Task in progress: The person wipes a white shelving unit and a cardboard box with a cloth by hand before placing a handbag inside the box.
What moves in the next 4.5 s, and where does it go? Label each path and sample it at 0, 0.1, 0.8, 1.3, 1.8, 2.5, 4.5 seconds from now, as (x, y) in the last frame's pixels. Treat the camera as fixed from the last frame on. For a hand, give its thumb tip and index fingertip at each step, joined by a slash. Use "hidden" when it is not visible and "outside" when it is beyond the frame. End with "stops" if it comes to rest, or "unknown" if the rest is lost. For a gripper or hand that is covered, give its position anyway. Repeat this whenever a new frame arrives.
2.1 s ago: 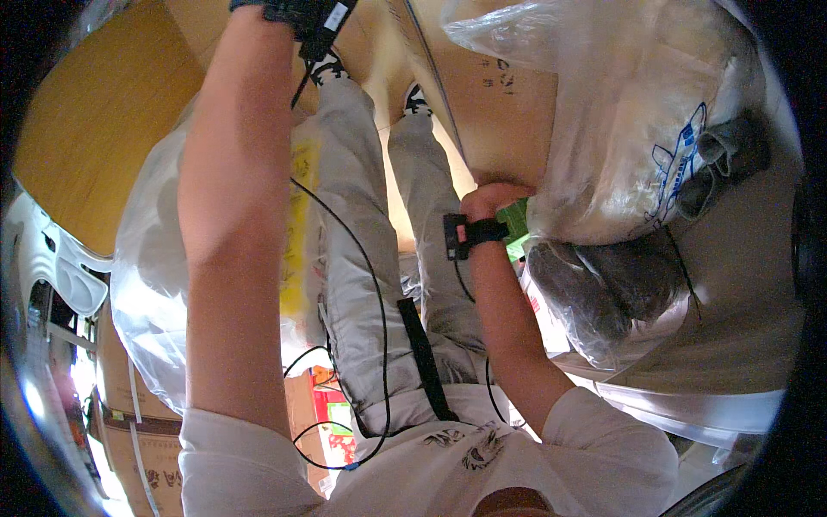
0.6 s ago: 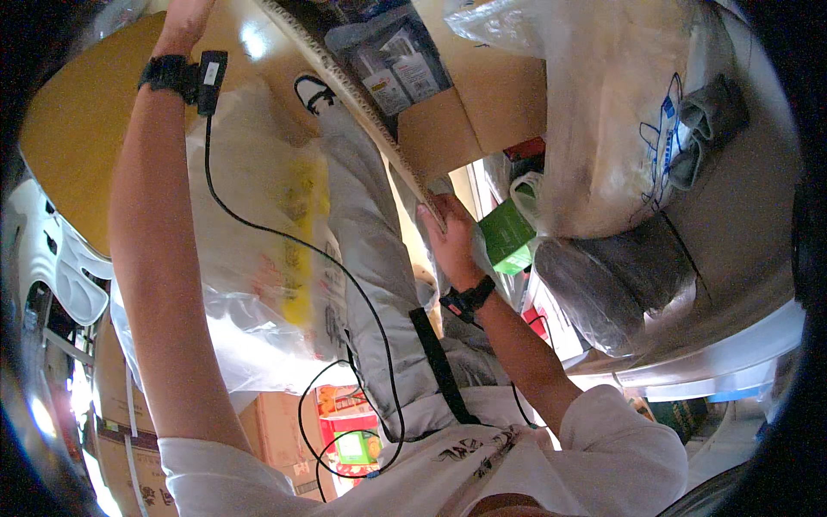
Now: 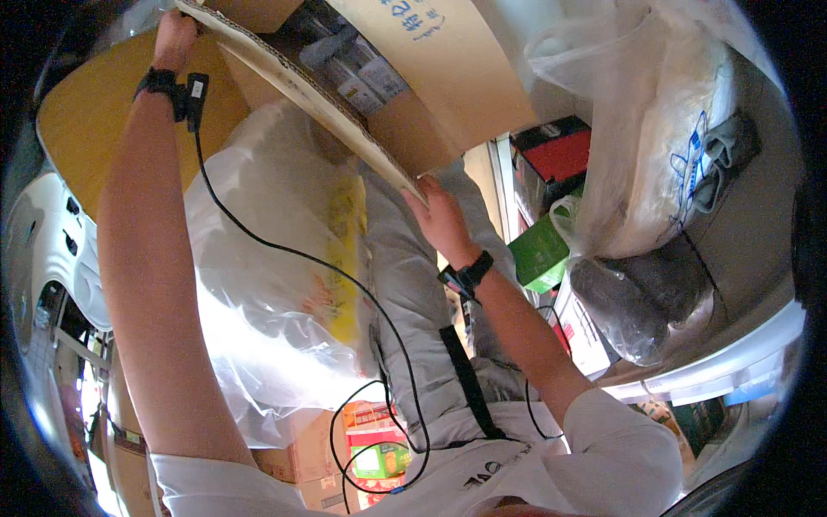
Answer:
brown cardboard box with blue lettering: (362, 71) (356, 70) (289, 69) (254, 58) (299, 27) outside (245, 1)
left hand: (189, 8)/(193, 8) (194, 10)/(198, 10) (165, 65)/(163, 68) (189, 66)/(189, 53) (232, 105)/(236, 109) (226, 76)/(199, 59) (393, 154)/(398, 144)
right hand: (407, 189)/(410, 176) (407, 184)/(410, 172) (375, 148)/(381, 143) (402, 126)/(406, 121) (438, 24)/outside (414, 10)/outside (534, 170)/(545, 166)

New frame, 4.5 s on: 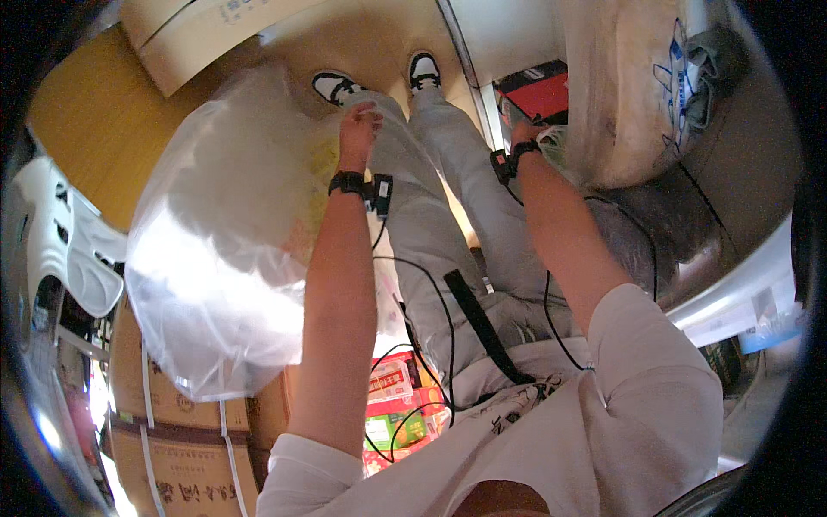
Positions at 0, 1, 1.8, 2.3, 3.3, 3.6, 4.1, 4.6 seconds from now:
grey-green cloth: (713, 71) (713, 71) (713, 71) (713, 71) (713, 71) (713, 71) (713, 71) (666, 58)
small white object: hidden (647, 207) (681, 287) (650, 299) (622, 228) (575, 213) (643, 149) hidden
left hand: (346, 125)/(350, 116) (258, 168)/(269, 155) unknown
right hand: (493, 128)/(503, 122) (657, 202)/(644, 176) (682, 289)/(688, 275) (664, 290)/(667, 276) (614, 220)/(617, 194) (577, 203)/(576, 178) (630, 138)/(641, 102) (642, 75)/(653, 64)

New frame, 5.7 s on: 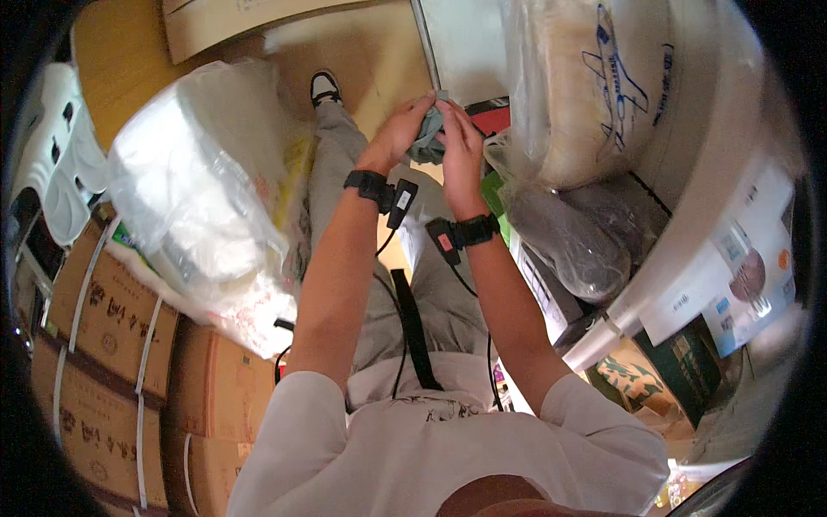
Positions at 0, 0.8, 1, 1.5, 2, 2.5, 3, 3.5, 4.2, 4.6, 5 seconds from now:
grey-green cloth: (430, 132) (440, 19) outside outside outside (436, 19) (441, 63) (434, 46) (442, 33) (439, 31) (458, 49)
left hand: (431, 90)/(440, 104) (445, 43)/(449, 9) (450, 23)/outside outside outside outside (436, 81)/(441, 77) (432, 64)/(436, 60) (429, 37)/(430, 36) (441, 54)/(446, 46) (451, 58)/(460, 61)
right hand: (450, 109)/(440, 100) (455, 14)/(454, 10) (463, 10)/(460, 7) (467, 14)/(487, 12) (458, 26)/(478, 12) (455, 19)/(479, 6) (480, 17)/(483, 13) (460, 28)/(493, 20) (470, 20)/(495, 17) (475, 25)/(485, 16) (481, 28)/(482, 14)

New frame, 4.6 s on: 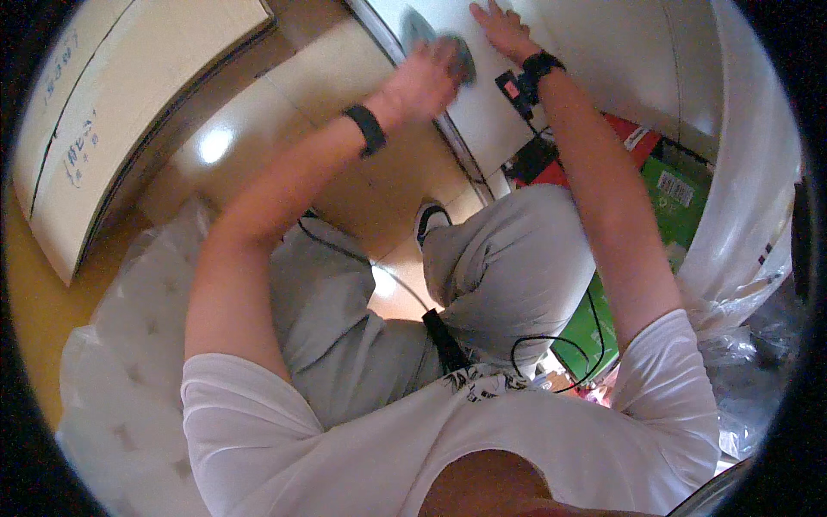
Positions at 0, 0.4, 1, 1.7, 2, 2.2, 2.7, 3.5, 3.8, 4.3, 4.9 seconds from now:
grey-green cloth: (437, 45) (476, 66) outside outside outside outside outside outside (551, 60) (555, 71) outside
left hand: (453, 84)/(454, 68) (467, 86)/(482, 84) (460, 2)/outside outside outside outside outside outside outside outside outside
right hand: (474, 20)/(480, 3) (489, 22)/outside outside outside outside (504, 3)/outside outside (518, 7)/outside (542, 64)/(553, 62) (554, 79)/(570, 83) outside

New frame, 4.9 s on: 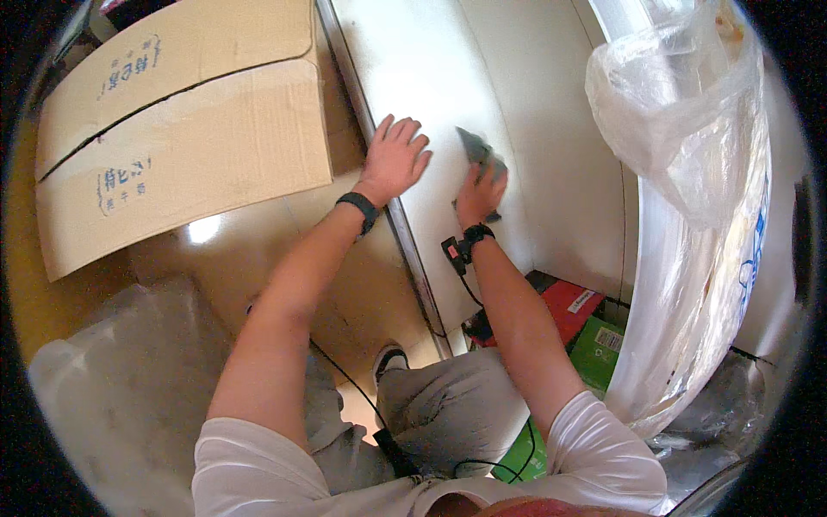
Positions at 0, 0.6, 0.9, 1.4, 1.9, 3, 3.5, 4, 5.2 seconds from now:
grey-green cloth: (479, 155) (457, 107) (465, 69) (380, 63) (380, 77) (392, 110) (370, 40) (374, 50) (369, 27)
left hand: (426, 152)/(421, 138) (423, 148)/(424, 127) (426, 152)/(428, 127) (426, 151)/(422, 130) (423, 150)/(421, 139) (339, 74)/(353, 61) (317, 10)/outside (335, 16)/outside (331, 51)/outside
right hand: (475, 165)/(491, 161) (462, 109)/(480, 92) (467, 70)/(485, 63) (391, 57)/(397, 38) (378, 83)/(376, 59) (415, 100)/(409, 85) (388, 26)/(385, 10) (367, 78)/(368, 56) (379, 17)/(380, 7)

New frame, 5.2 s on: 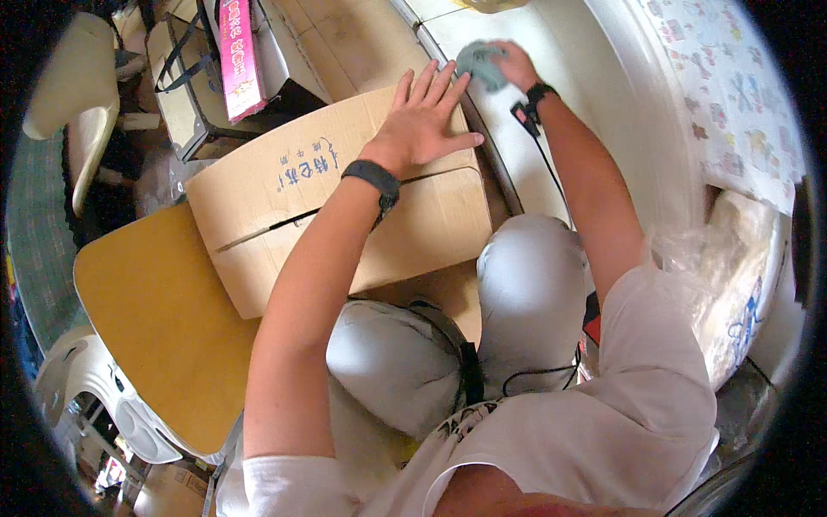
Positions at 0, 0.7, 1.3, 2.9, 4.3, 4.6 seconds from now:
grey-green cloth: (482, 62) (455, 52) (472, 60) (538, 29) (557, 61) (580, 88)
right hand: (490, 52)/(486, 39) (449, 35)/(445, 25) (469, 41)/(457, 32) (536, 37)/(538, 25) (558, 44)/(557, 27) (576, 85)/(576, 72)

